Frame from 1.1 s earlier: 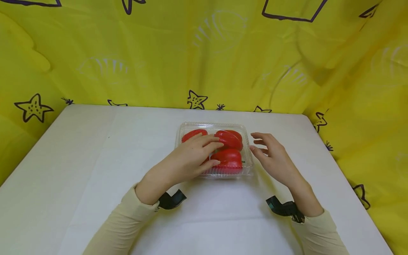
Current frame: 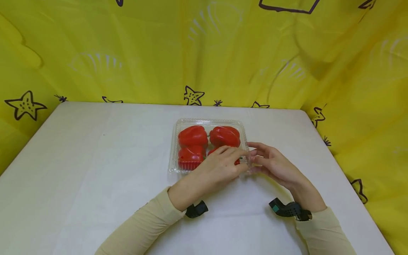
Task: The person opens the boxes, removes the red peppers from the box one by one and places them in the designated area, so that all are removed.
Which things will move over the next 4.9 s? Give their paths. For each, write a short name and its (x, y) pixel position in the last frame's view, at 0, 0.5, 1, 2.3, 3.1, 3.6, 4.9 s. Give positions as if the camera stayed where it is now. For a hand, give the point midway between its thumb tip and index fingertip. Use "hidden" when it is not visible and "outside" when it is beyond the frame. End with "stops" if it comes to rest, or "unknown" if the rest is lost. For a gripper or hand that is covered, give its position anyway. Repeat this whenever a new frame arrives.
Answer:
left hand: (247, 170) (244, 167) (242, 165) (250, 161) (250, 158) (232, 162) (189, 154)
right hand: (251, 151) (252, 154) (251, 157) (252, 154) (255, 141) (251, 142) (251, 142)

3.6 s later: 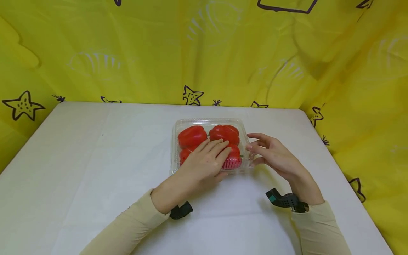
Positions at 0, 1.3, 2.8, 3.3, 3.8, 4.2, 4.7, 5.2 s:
clear plastic clamshell box: (210, 147) (211, 146) (213, 144) (214, 144) (214, 144) (215, 144) (212, 140) (212, 136)
red bell pepper: (224, 134) (224, 134) (226, 134) (228, 134) (227, 134) (228, 134) (226, 140) (226, 145)
red bell pepper: (229, 157) (229, 157) (224, 155) (225, 154) (225, 156) (225, 157) (222, 162) (222, 168)
left hand: (232, 162) (188, 154) (184, 150) (183, 149) (186, 151) (189, 149) (186, 154) (185, 159)
right hand: (250, 141) (250, 142) (251, 143) (252, 141) (254, 135) (258, 129) (265, 116) (263, 109)

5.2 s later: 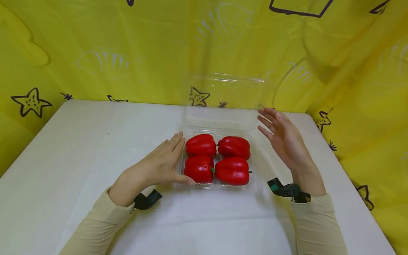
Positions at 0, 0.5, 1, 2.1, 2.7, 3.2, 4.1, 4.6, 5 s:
clear plastic clamshell box: (219, 138) (219, 140) (218, 143) hidden hidden (220, 151) stops
left hand: (192, 160) (192, 165) (193, 169) unknown
right hand: (272, 113) (264, 114) (258, 122) (257, 126) (245, 140) (236, 148) (233, 149) (236, 147) (237, 148)

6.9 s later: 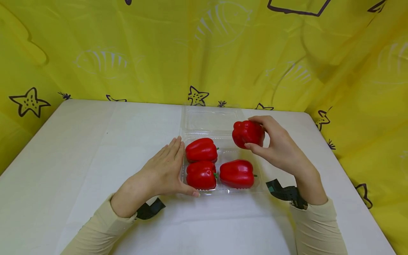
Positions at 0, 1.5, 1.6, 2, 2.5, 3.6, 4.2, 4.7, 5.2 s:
red bell pepper: (248, 134) (268, 124) (268, 124) (270, 124) (272, 125) (275, 131) stops
right hand: (251, 134) (269, 124) (270, 124) (272, 123) (274, 125) (277, 130) (275, 134) stops

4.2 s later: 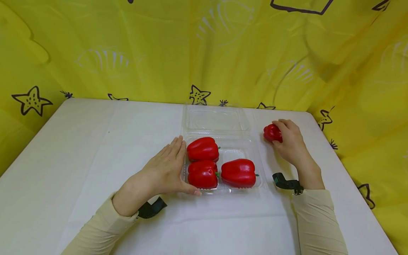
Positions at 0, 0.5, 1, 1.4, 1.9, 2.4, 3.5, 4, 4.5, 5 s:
right hand: (277, 133) (277, 132) (275, 132) (274, 133) (274, 134) (274, 128) (251, 137) (235, 159) (231, 176) (232, 175)

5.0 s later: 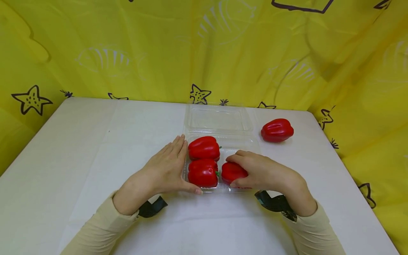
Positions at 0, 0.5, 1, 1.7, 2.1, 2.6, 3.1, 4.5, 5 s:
red bell pepper: (238, 173) (239, 165) (249, 150) (269, 133) (280, 129) (294, 125) (301, 122) (304, 130) (302, 132)
right hand: (233, 175) (236, 167) (247, 151) (268, 132) (280, 127) (294, 124) (303, 122) (304, 131) (303, 131)

